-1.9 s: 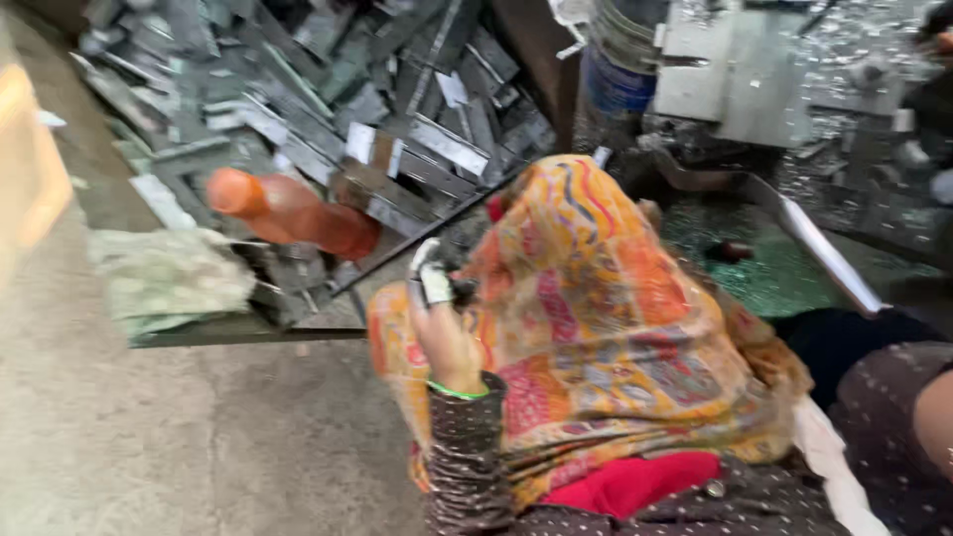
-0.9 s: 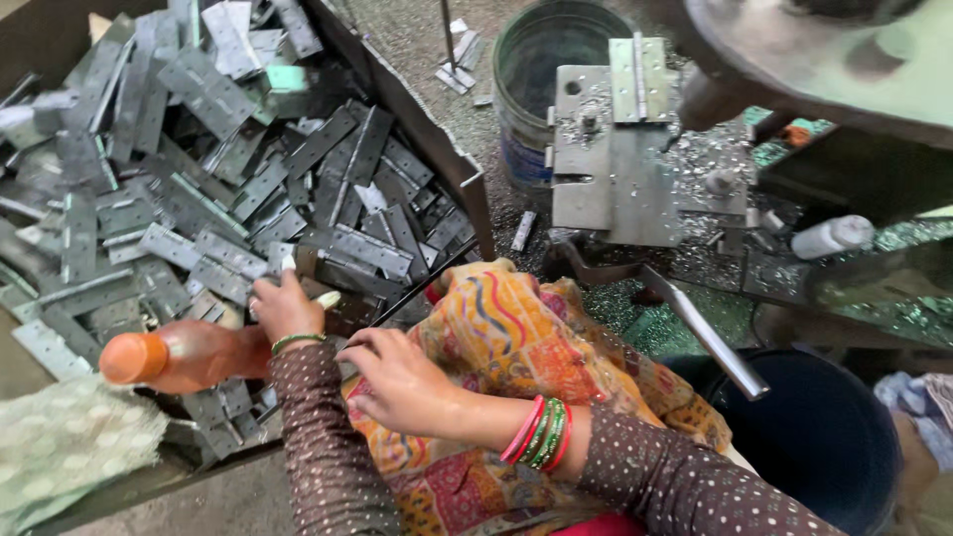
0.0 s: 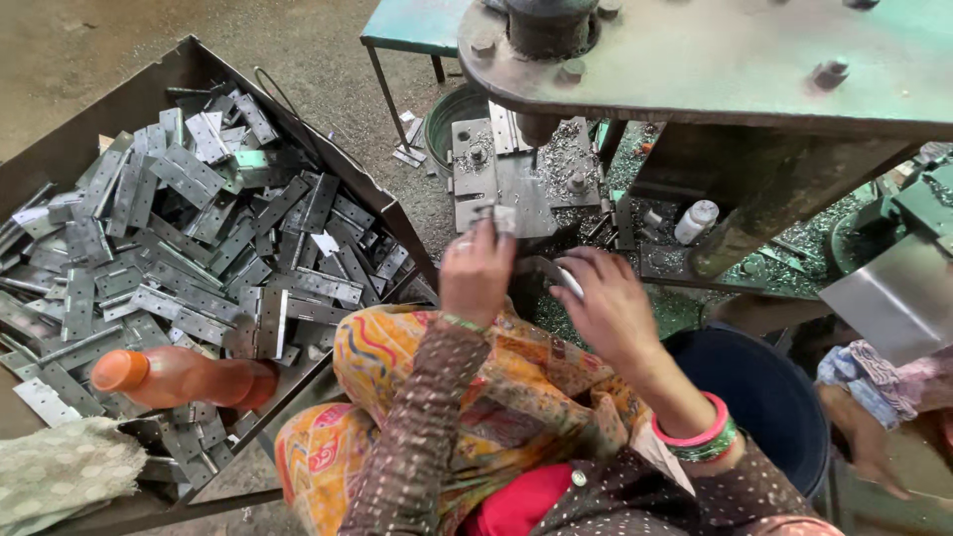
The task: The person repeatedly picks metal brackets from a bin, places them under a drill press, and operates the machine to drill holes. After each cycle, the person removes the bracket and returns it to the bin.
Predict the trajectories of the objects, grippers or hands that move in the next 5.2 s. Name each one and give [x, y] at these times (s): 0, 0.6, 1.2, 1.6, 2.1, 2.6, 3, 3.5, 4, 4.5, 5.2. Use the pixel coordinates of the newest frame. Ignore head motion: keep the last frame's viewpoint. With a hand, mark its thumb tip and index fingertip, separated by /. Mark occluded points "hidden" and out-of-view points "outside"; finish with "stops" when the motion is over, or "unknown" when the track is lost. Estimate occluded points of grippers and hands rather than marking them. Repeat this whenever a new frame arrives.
steel drill press lever handle: [570, 283] [568, 290] [572, 289] [573, 309] [572, 316] [571, 323] [568, 293] [568, 294] [568, 294] [566, 290] [565, 322]
steel hinge bracket: [493, 222] [514, 187] [507, 167] [507, 164] [509, 149] [510, 135] [513, 203] [507, 178] [486, 179] [508, 180] [521, 178]
left hand: [494, 245]/[496, 228] [517, 228]/[511, 219] [515, 206]/[509, 202] [517, 210]/[510, 203] [514, 200]/[511, 192] [509, 184]/[509, 187] [518, 246]/[517, 228] [526, 193]/[519, 188] [490, 206]/[470, 187] [516, 224]/[506, 209] [511, 231]/[502, 205]
right hand: [553, 292]/[562, 263] [562, 313]/[581, 299] [568, 318]/[588, 299] [565, 331]/[582, 300] [561, 336]/[577, 312] [563, 340]/[578, 324] [568, 276]/[580, 254] [572, 274]/[582, 256] [570, 272]/[579, 257] [568, 291]/[578, 273] [563, 332]/[576, 320]

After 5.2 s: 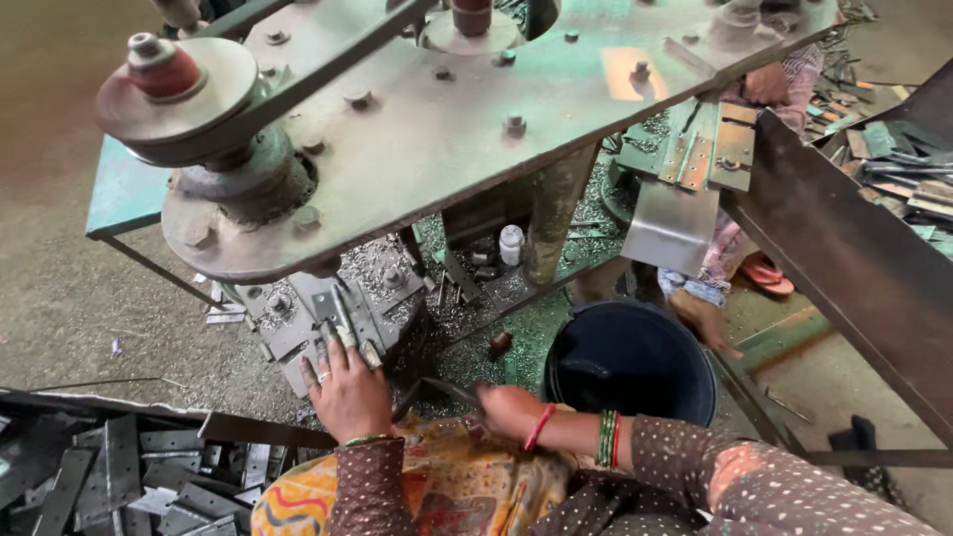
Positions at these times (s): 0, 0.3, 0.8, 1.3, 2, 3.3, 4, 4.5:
steel drill press lever handle: [472, 398] [460, 387] [477, 403] [471, 400] [459, 384] [444, 397] [433, 403] [438, 388]
steel hinge bracket: [345, 319] [348, 313] [340, 310] [327, 306] [323, 300] [305, 298] stops
steel hinge bracket: hidden hidden hidden hidden hidden hidden [192, 528] [153, 510]
left hand: [370, 363]/[346, 345] [365, 352]/[348, 337] [357, 347]/[347, 340] [352, 345]/[342, 336] [358, 336]/[345, 328] [265, 442]/[244, 433] outside outside
right hand: [474, 414]/[478, 394] [465, 407]/[474, 385] [484, 422]/[486, 403] [479, 417]/[484, 394] [470, 405]/[480, 380] [454, 410]/[456, 382] [442, 410]/[445, 394] [437, 399]/[440, 385]

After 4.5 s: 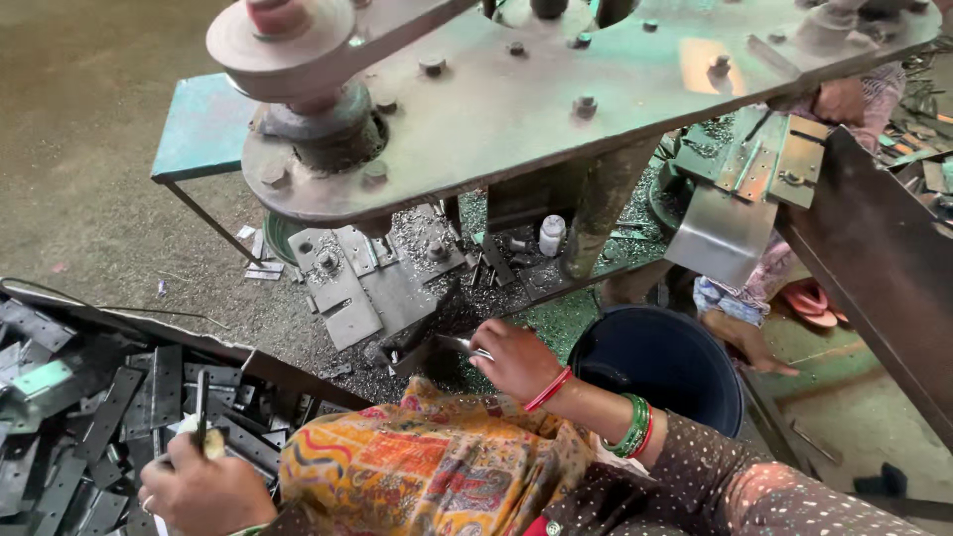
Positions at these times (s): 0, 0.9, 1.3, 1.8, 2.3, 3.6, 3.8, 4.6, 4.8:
steel drill press lever handle: [476, 351] [475, 355] [475, 354] [498, 381] [498, 370] [495, 381] [486, 353] [471, 362] [472, 362]
steel hinge bracket: [368, 247] [368, 247] [368, 247] [348, 224] [343, 212] hidden hidden hidden hidden
steel hinge bracket: [201, 412] [390, 285] [391, 277] [389, 273] [382, 251] [378, 233] [369, 237] [362, 298] [359, 281]
left hand: [209, 449]/[199, 447] [408, 313]/[389, 290] [405, 316]/[387, 298] [402, 313]/[391, 301] [397, 294]/[387, 281] [383, 279]/[383, 272] [396, 291]/[392, 289] [398, 295]/[386, 280] [380, 306]/[353, 295]
right hand: [474, 361]/[478, 349] [471, 367]/[477, 348] [470, 367]/[473, 344] [503, 398]/[510, 378] [503, 388]/[508, 364] [502, 402]/[510, 384] [492, 369]/[501, 345] [478, 355]/[482, 329] [476, 356]/[481, 331]

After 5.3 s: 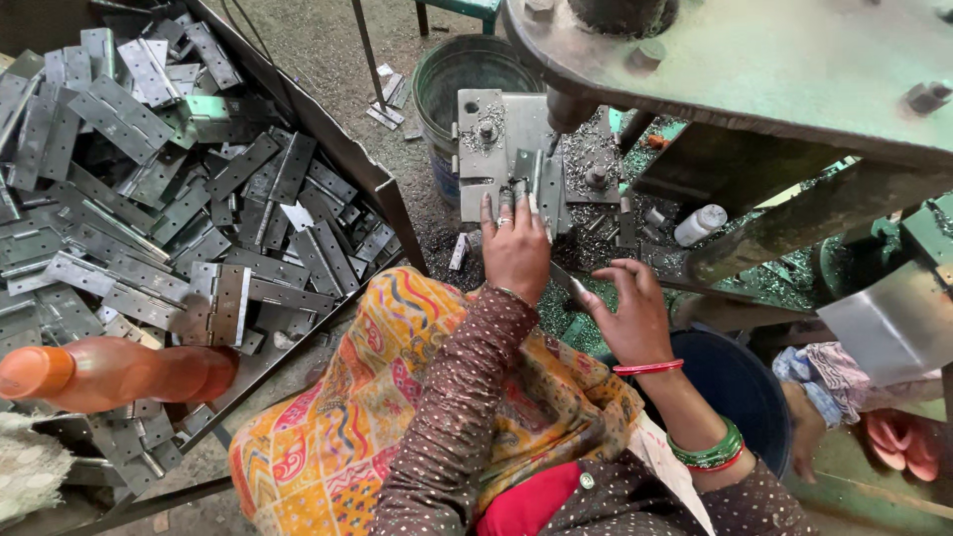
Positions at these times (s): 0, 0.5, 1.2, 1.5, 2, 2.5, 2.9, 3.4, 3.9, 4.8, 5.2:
steel drill press lever handle: [582, 293] [585, 317] [588, 296] [577, 326] [574, 333] [576, 317] [592, 306] [599, 301] [597, 303] stops
steel hinge bracket: [538, 186] [541, 191] [541, 158] [540, 146] [536, 129] [536, 141] stops
steel hinge bracket: hidden hidden hidden hidden hidden hidden [218, 302] [373, 203] [537, 207] [527, 207] [541, 191]
left hand: [540, 224]/[531, 209] [537, 227]/[530, 208] [534, 205]/[532, 193] [535, 203]/[531, 192] [530, 185]/[528, 182] [313, 256]/[290, 250] [237, 318]/[202, 301] [374, 228]/[366, 212] [517, 222]/[501, 194] [531, 242]/[511, 225] [542, 226]/[536, 210]
right hand: [589, 300]/[603, 278] [581, 344]/[600, 321] [579, 330]/[606, 312] [570, 351]/[589, 338] [567, 347]/[588, 336] [574, 328]/[583, 306] [588, 321]/[598, 297] [590, 309]/[602, 291] [588, 312]/[601, 296] [582, 315]/[590, 293] [583, 316]/[594, 294]

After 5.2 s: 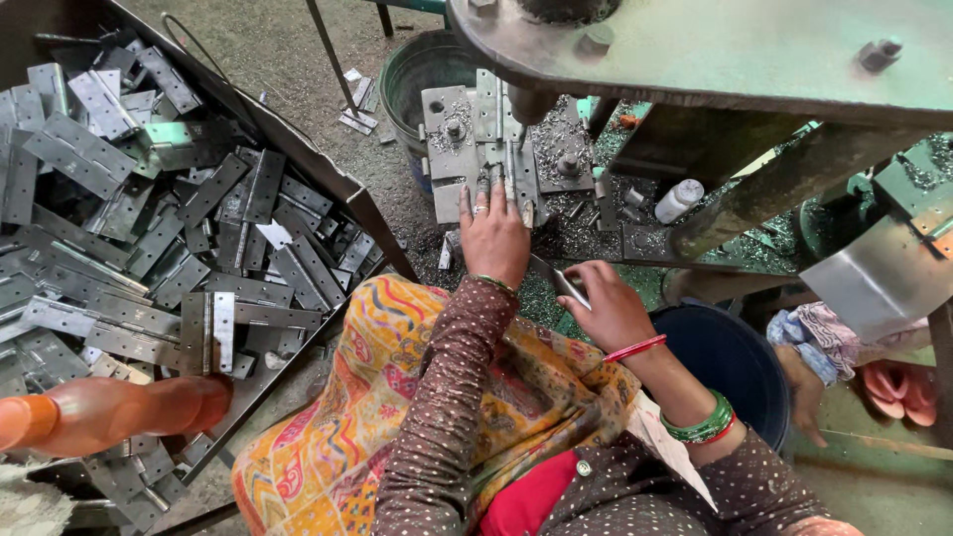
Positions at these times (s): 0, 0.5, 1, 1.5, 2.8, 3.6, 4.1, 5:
steel drill press lever handle: [573, 292] [566, 300] [558, 306] [562, 313] [564, 289] [565, 283] [564, 306] [564, 316]
steel hinge bracket: [509, 177] [510, 179] [497, 151] [508, 138] [510, 184] [512, 178] [510, 174] [506, 140]
left hand: [514, 213]/[506, 197] [509, 213]/[503, 194] [504, 213]/[497, 194] [505, 196]/[502, 175] [529, 208]/[520, 198] [517, 217]/[506, 199] [508, 213]/[499, 194] [507, 197]/[505, 186]
right hand: [563, 300]/[572, 277] [557, 323]/[575, 293] [553, 338]/[569, 310] [559, 338]/[574, 316] [564, 280]/[582, 257] [560, 292]/[578, 270] [561, 330]/[576, 299] [558, 341]/[575, 319]

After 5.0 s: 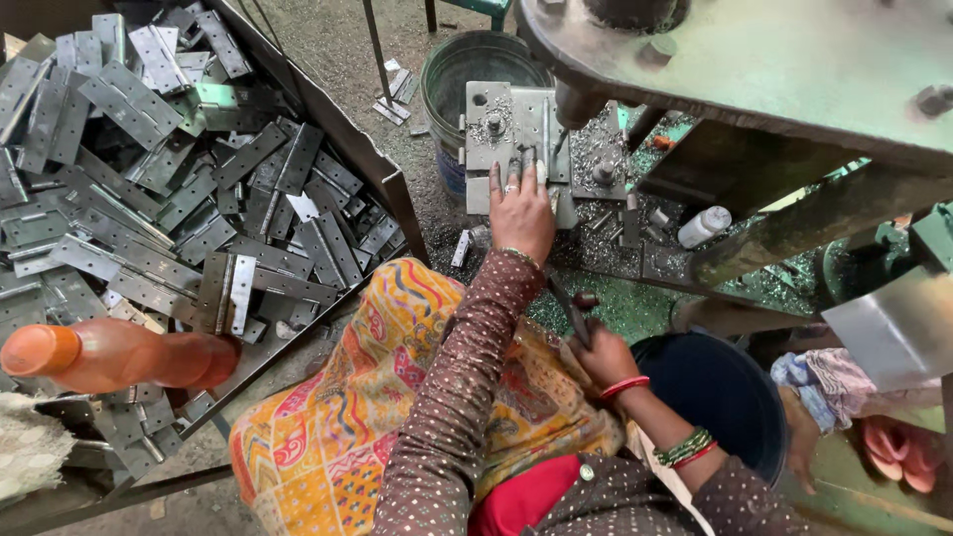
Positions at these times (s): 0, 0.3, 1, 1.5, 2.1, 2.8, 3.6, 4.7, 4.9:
steel drill press lever handle: [578, 320] [586, 289] [589, 298] [593, 302] [587, 294] [588, 296] [580, 324] [582, 322] [580, 308]
steel hinge bracket: [543, 138] [545, 120] [543, 115] [543, 115] [543, 115] [543, 115] [533, 86] hidden hidden
steel hinge bracket: hidden hidden [312, 252] [321, 230] [509, 178] [548, 176] [542, 156] [545, 117] [542, 114]
left hand: [539, 194]/[537, 183] [539, 183]/[537, 183] [355, 204]/[334, 203] [331, 245]/[327, 246] [541, 214]/[515, 176] [547, 215]/[539, 197] [537, 195]/[532, 179] [536, 166]/[532, 164] [536, 165]/[533, 165]
right hand: [569, 344]/[588, 324] [578, 322]/[605, 305] [575, 325]/[606, 309] [575, 323]/[607, 310] [574, 321]/[606, 305] [574, 325]/[603, 306] [571, 341]/[590, 323] [573, 335]/[593, 319] [575, 334]/[595, 318]

